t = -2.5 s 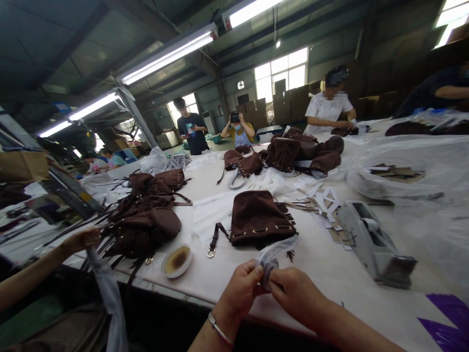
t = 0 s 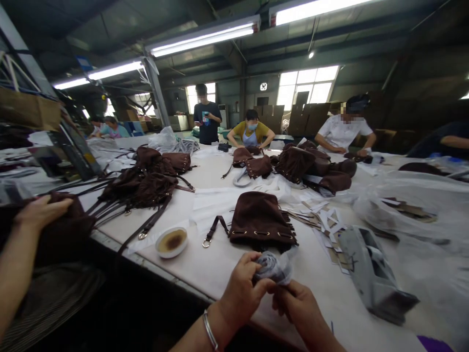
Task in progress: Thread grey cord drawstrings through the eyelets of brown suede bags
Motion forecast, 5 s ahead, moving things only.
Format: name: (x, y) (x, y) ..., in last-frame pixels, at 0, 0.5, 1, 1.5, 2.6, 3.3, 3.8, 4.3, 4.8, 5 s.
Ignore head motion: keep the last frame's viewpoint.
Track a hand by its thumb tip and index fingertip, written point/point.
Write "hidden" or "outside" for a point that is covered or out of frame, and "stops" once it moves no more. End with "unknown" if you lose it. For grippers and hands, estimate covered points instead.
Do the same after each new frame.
coiled grey wrapped strap: (269, 267) (270, 268) (269, 270) (261, 276) (257, 288) (253, 291) (253, 295) (253, 286) (273, 275) (277, 264)
left hand: (265, 281)/(264, 276) (266, 282)/(265, 278) (265, 285)/(264, 281) (266, 289)/(265, 284) (262, 302)/(264, 297) (262, 303)/(263, 303) (262, 307)/(262, 302) (264, 300)/(261, 304) (279, 285)/(276, 296) (274, 278)/(279, 273)
right hand: (270, 283)/(269, 295) (267, 280)/(269, 296) (264, 289)/(264, 299) (270, 283)/(266, 289) (259, 278)/(260, 284) (261, 289)/(259, 292) (265, 293)/(261, 298) (265, 300)/(255, 295) (281, 294)/(271, 287) (336, 272)/(328, 262)

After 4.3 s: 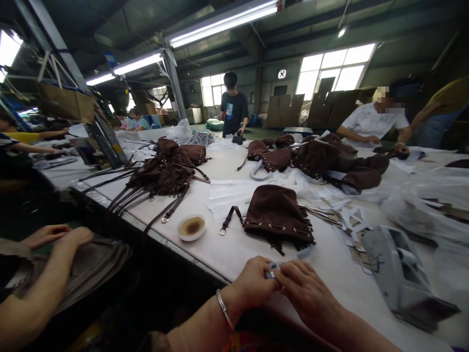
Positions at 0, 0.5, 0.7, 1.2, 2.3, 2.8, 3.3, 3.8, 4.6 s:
coiled grey wrapped strap: (272, 272) (294, 264) (298, 254) (294, 256) (296, 254) (301, 252) (307, 258) (308, 256) (305, 258)
left hand: (283, 286)/(279, 289) (299, 274)/(294, 284) (293, 268)/(298, 263) (291, 270)/(293, 263) (294, 266)/(299, 264) (294, 268)/(302, 256) (296, 270)/(309, 256) (295, 269)/(308, 256) (307, 256)/(308, 265)
right hand: (284, 285)/(273, 280) (300, 283)/(290, 275) (364, 269)/(355, 258) (426, 275)/(415, 279) (373, 297)/(376, 315) (304, 265)/(307, 278) (304, 263)/(309, 280) (303, 271)/(310, 281) (310, 265)/(311, 276)

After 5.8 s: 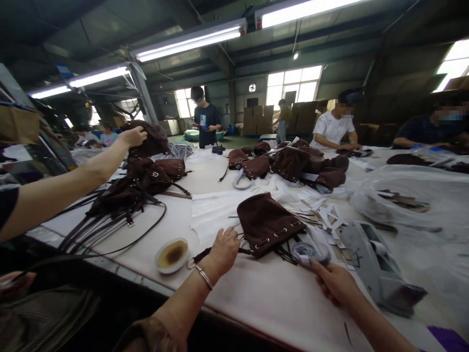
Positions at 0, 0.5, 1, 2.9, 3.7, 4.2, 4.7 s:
short brown strap with metal ring: (202, 255) (274, 280) (278, 281) hidden hidden (252, 281) (252, 281)
translucent plastic sleeve: hidden hidden hidden outside outside outside (319, 324)
left hand: (235, 248)/(239, 247) (269, 277)/(270, 261) (264, 270)/(268, 281) unknown

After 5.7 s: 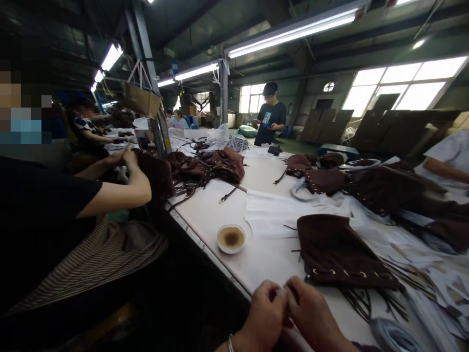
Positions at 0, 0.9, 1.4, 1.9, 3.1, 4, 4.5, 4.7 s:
short brown strap with metal ring: (311, 306) (311, 306) (311, 306) (311, 306) (348, 319) (333, 311) (341, 311) (343, 309)
translucent plastic sleeve: (288, 315) (279, 347) outside outside outside outside outside outside
left hand: (288, 289)/(283, 298) (270, 319)/(273, 320) outside outside (396, 350)/(390, 349) (376, 340)/(369, 344) (384, 340)/(375, 325) (380, 328)/(376, 329)
right hand: (286, 291)/(290, 302) (237, 254)/(233, 247) unknown

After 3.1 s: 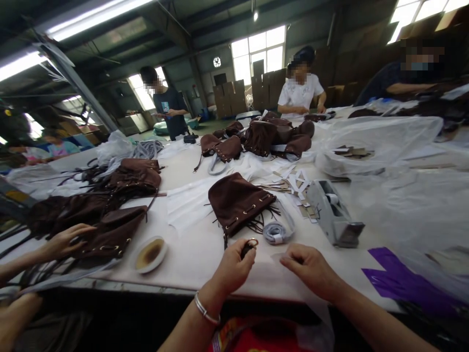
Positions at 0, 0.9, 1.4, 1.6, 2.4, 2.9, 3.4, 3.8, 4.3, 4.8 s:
short brown strap with metal ring: (246, 248) (231, 254) (232, 251) (232, 249) (209, 251) (210, 251) (243, 266) (243, 263) stops
translucent plastic sleeve: (297, 281) (273, 274) (273, 274) (275, 274) (275, 281) (273, 283) (273, 284) (274, 282) (273, 286) (275, 287)
left hand: (255, 251)/(256, 252) (243, 256)/(242, 261) (241, 255)/(242, 246) (238, 248)/(242, 249) (247, 261)/(243, 267) (247, 267)/(243, 271) (243, 275)/(242, 269) (234, 271)/(234, 270) (236, 264)/(235, 265) (242, 269)/(239, 267)
right hand: (281, 258)/(295, 269) (264, 236)/(276, 256) (258, 248)/(267, 259) (260, 249)/(270, 257) (259, 258)/(264, 266) (255, 261)/(257, 266) (253, 262)/(254, 270) (255, 258)/(259, 267) (252, 262)/(255, 269) (249, 263)/(251, 269)

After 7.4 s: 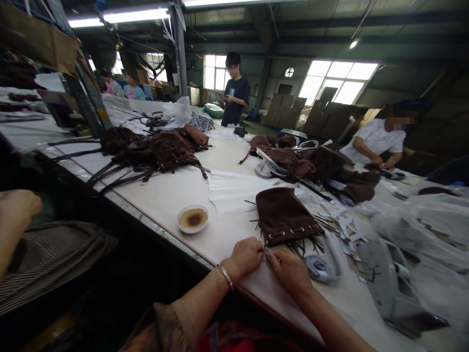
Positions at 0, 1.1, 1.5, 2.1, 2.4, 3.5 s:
short brown strap with metal ring: (266, 251) (272, 271) (280, 275) (286, 272) (280, 268) (271, 274)
translucent plastic sleeve: (267, 254) (271, 266) (274, 265) (278, 266) (273, 265) (269, 274)
left hand: (262, 253)/(262, 255) (260, 240)/(261, 241) (276, 283)/(278, 280) (271, 287)/(275, 287) (268, 284)/(273, 286) (264, 274)/(271, 269)
right hand: (273, 254)/(272, 261) (280, 303)/(285, 299) (289, 279)/(285, 280) (286, 270)/(290, 283) (284, 273)/(280, 268) (286, 285)/(279, 282)

